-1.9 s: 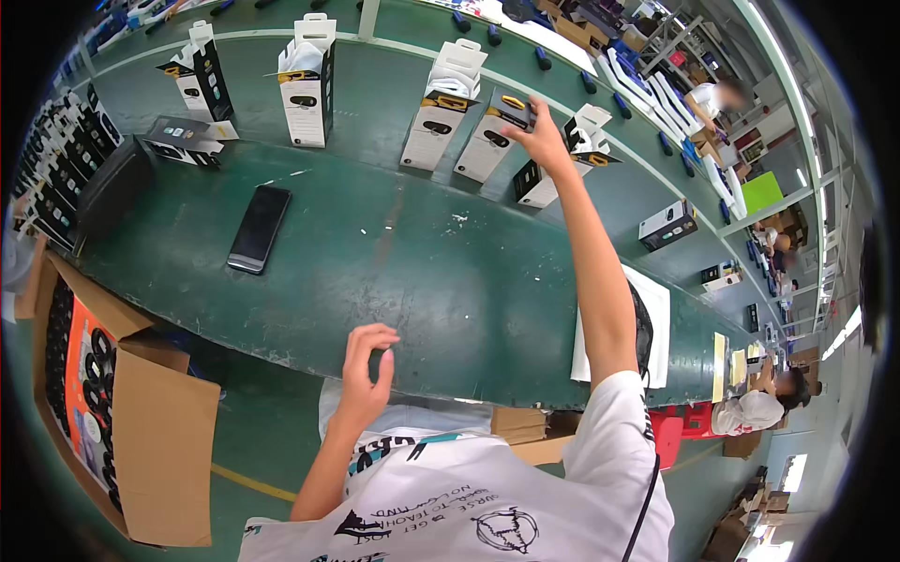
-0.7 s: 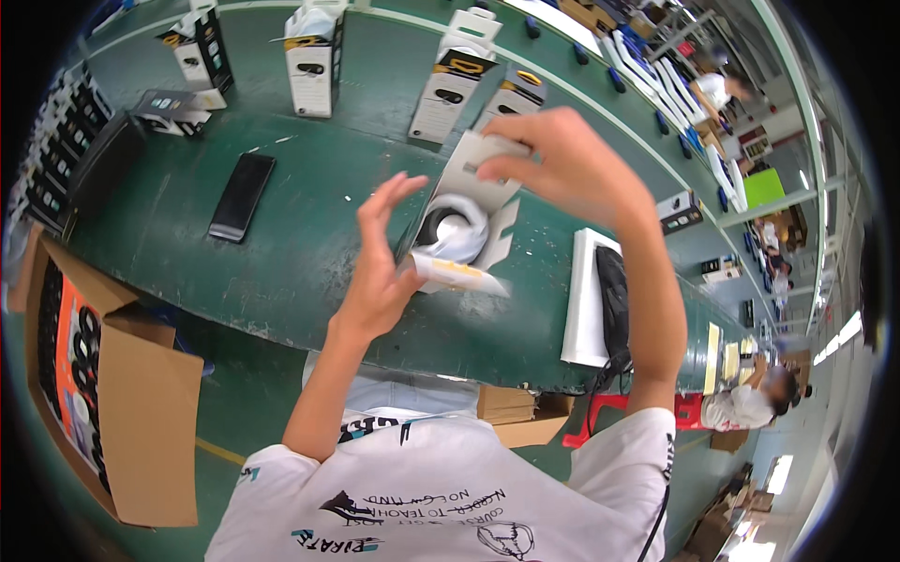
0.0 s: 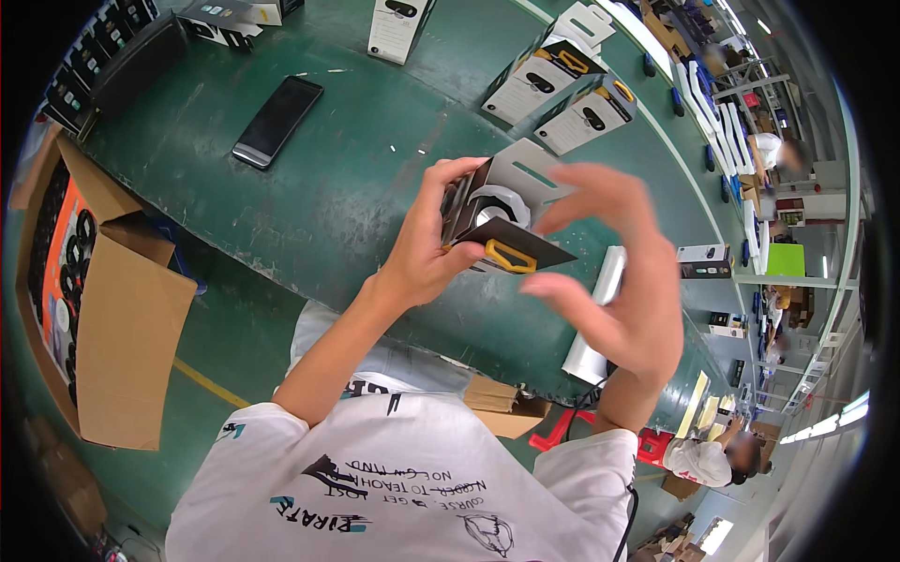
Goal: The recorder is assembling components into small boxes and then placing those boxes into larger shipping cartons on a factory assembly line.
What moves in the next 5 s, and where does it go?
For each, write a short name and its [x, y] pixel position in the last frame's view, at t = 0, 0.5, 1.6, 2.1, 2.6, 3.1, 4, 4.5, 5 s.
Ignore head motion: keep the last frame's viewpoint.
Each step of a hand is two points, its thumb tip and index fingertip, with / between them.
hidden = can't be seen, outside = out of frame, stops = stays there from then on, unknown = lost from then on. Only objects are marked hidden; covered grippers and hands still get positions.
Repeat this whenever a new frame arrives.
white and black product box with yellow handle: [495, 218] [501, 214] [521, 236] [521, 223] [520, 227] [521, 222] [521, 223] [520, 217] [521, 199]
left hand: [495, 261]/[476, 157] [495, 226]/[476, 156] [525, 253]/[527, 196] [514, 223]/[520, 193] [493, 248]/[504, 193] [515, 236]/[527, 218] [500, 235]/[522, 228] [502, 239]/[524, 227] [532, 173]/[537, 154]
right hand: [520, 285]/[558, 186] [506, 220]/[512, 207] [548, 259]/[538, 220] [544, 235]/[543, 197] [539, 271]/[527, 254] [528, 238]/[542, 226] [531, 257]/[533, 241] [520, 254]/[529, 237] [539, 191]/[551, 175]

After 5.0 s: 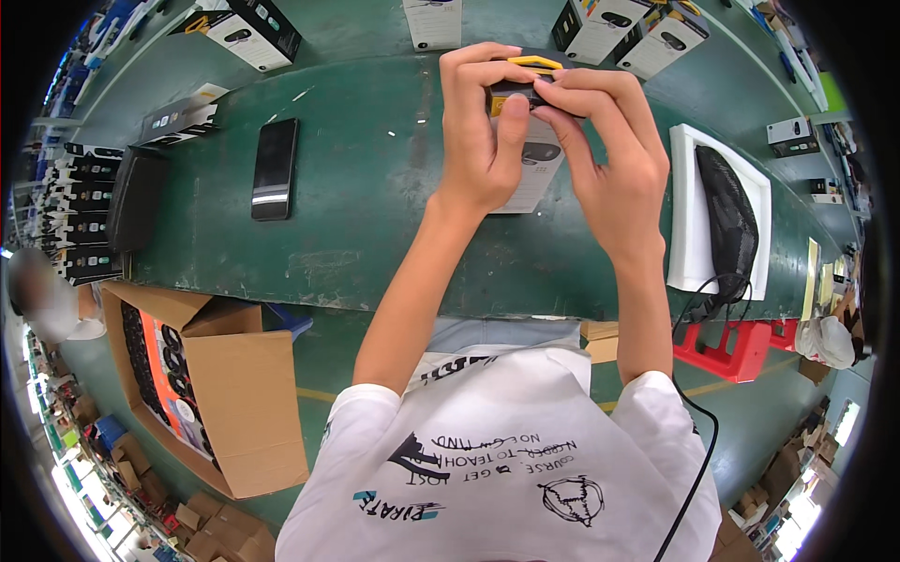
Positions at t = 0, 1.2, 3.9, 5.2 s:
white and black product box with yellow handle: [526, 138] [538, 137] [759, 81] [759, 81]
white and black product box with yellow handle: [596, 28] [596, 28] [721, 162] [650, 164]
left hand: [528, 98]/[525, 73] [544, 88]/[544, 70] outside/[789, 466] [594, 200]/[586, 139]
right hand: [551, 112]/[551, 90] [564, 90]/[575, 73] [773, 121]/[772, 85] [652, 151]/[649, 128]

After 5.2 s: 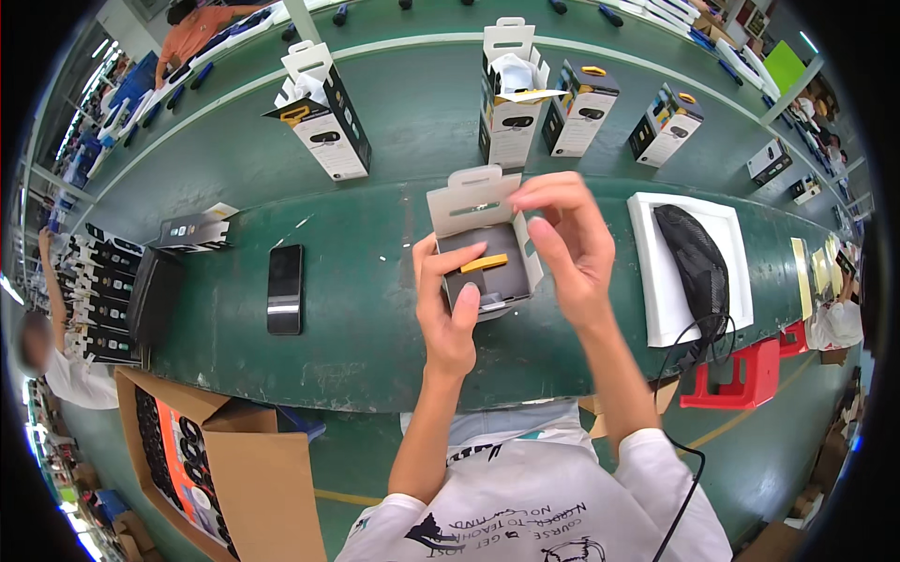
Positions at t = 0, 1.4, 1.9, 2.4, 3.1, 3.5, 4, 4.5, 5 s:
white and black product box with yellow handle: [485, 260] [510, 272] [518, 272] [507, 272] [492, 270] [480, 265] [466, 264] [453, 241] [447, 239]
left hand: [473, 296]/[469, 248] [503, 285]/[480, 248] [511, 282]/[474, 248] [514, 306]/[504, 269] [483, 289]/[488, 267] [476, 282]/[478, 262] [461, 288]/[464, 269] [433, 219]/[446, 195] [429, 204]/[444, 184]
right hand: [518, 242]/[506, 226] [531, 289]/[518, 250] [540, 269]/[578, 224] [524, 306]/[523, 282] [506, 292]/[502, 275] [502, 281]/[496, 270] [491, 293]/[478, 278] [474, 231]/[466, 203] [473, 217]/[465, 198]

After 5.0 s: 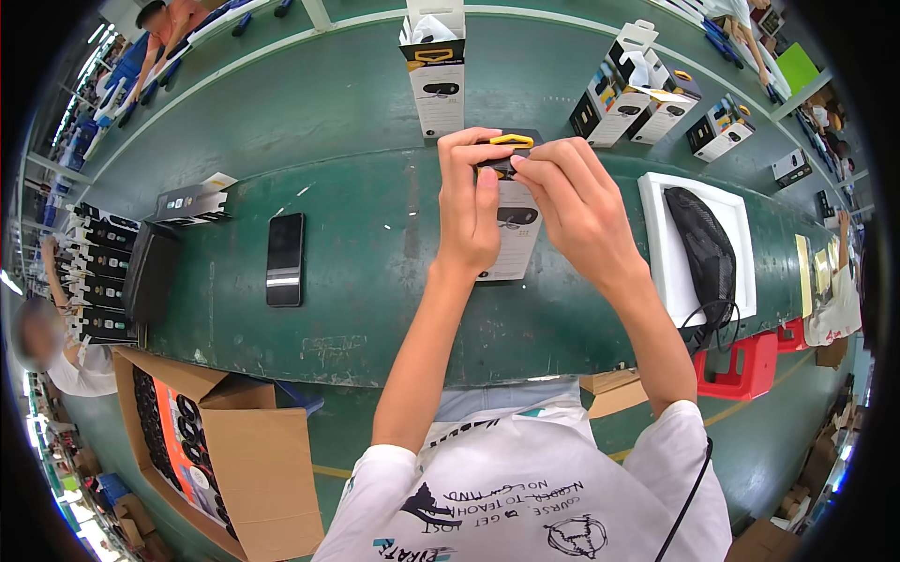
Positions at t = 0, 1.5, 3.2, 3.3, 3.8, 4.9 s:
white and black product box with yellow handle: [508, 208] [476, 206] [560, 149] [622, 90] [575, 92] [575, 92]
white and black product box with yellow handle: [616, 96] [616, 96] [616, 96] [616, 96] [616, 96] [523, 239]
left hand: [493, 169]/[506, 149] [501, 159]/[498, 152] [489, 250]/[476, 203] [456, 302]/[456, 270] [445, 317]/[461, 311] [575, 263]/[498, 194]
right hand: [534, 187]/[532, 166] [517, 165]/[520, 148] [565, 176]/[601, 108] [610, 110]/[649, 61] [652, 100]/[661, 44] [621, 219]/[605, 204]

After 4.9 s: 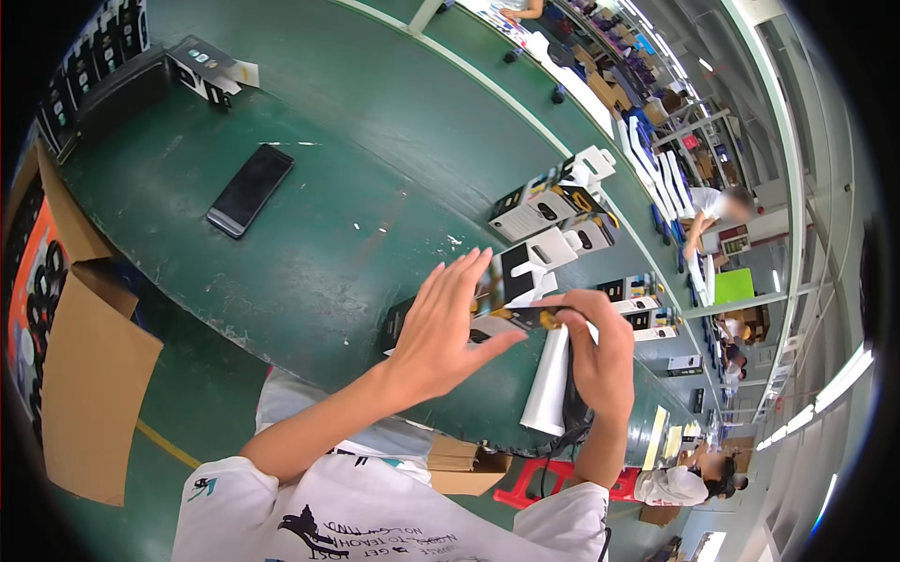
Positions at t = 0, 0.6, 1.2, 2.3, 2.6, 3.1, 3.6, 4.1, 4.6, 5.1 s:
white and black product box with yellow handle: [485, 298] [464, 292] [459, 280] [459, 288] [458, 286] [467, 282] [468, 283] [468, 278] stops
left hand: [515, 333]/[489, 257] [478, 327]/[463, 254] [457, 291]/[444, 232] [450, 294]/[459, 269] [448, 297]/[458, 266] [464, 276]/[461, 234] [446, 288]/[465, 264] [442, 283]/[461, 284] [441, 288]/[461, 288] [444, 313]/[459, 290]
right hand: [564, 316]/[561, 301] [504, 317]/[502, 276] [500, 302]/[482, 261] [493, 308]/[496, 286] [462, 302]/[472, 276] [476, 305]/[471, 282] [483, 305]/[488, 304] [472, 312]/[478, 296] [473, 315]/[482, 286] [453, 320]/[471, 295]

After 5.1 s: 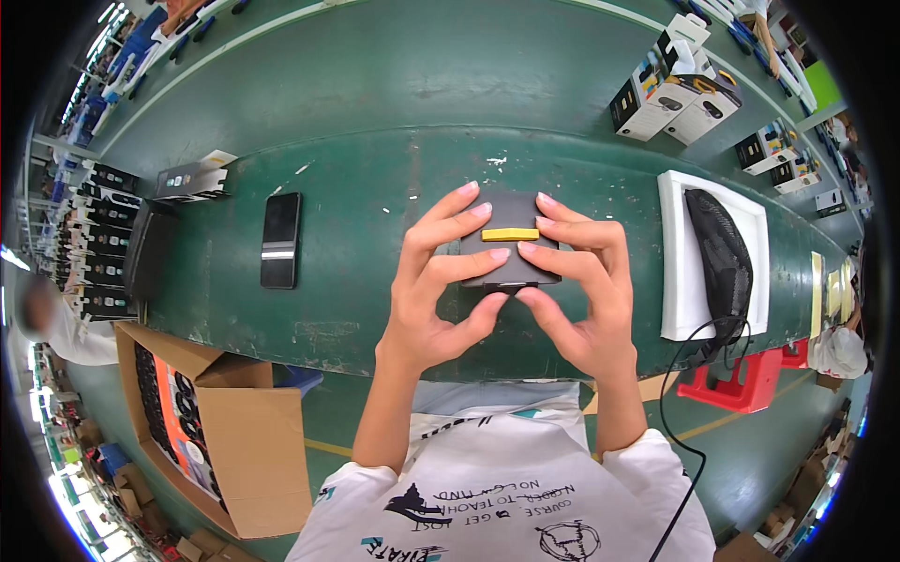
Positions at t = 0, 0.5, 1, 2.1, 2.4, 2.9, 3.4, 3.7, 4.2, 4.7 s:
white and black product box with yellow handle: [508, 242] [507, 235] [509, 223] [537, 253] [532, 255] [524, 269] [538, 236] [543, 231] [526, 230] [524, 231]
left hand: [504, 287]/[504, 258] [491, 273]/[497, 252] [505, 276]/[498, 238] [535, 307]/[529, 275] [543, 318]/[565, 289] [527, 333]/[553, 309] [509, 303]/[552, 243] [506, 215]/[554, 196] [516, 161]/[552, 165] [527, 162]/[557, 169]
right hand: [519, 292]/[522, 257] [518, 283]/[522, 264] [501, 275]/[522, 240] [596, 263]/[574, 200] [590, 265]/[557, 195] [565, 304]/[551, 221] [549, 306]/[551, 286] [561, 251]/[568, 217] [572, 212]/[557, 191] [571, 204]/[567, 188]

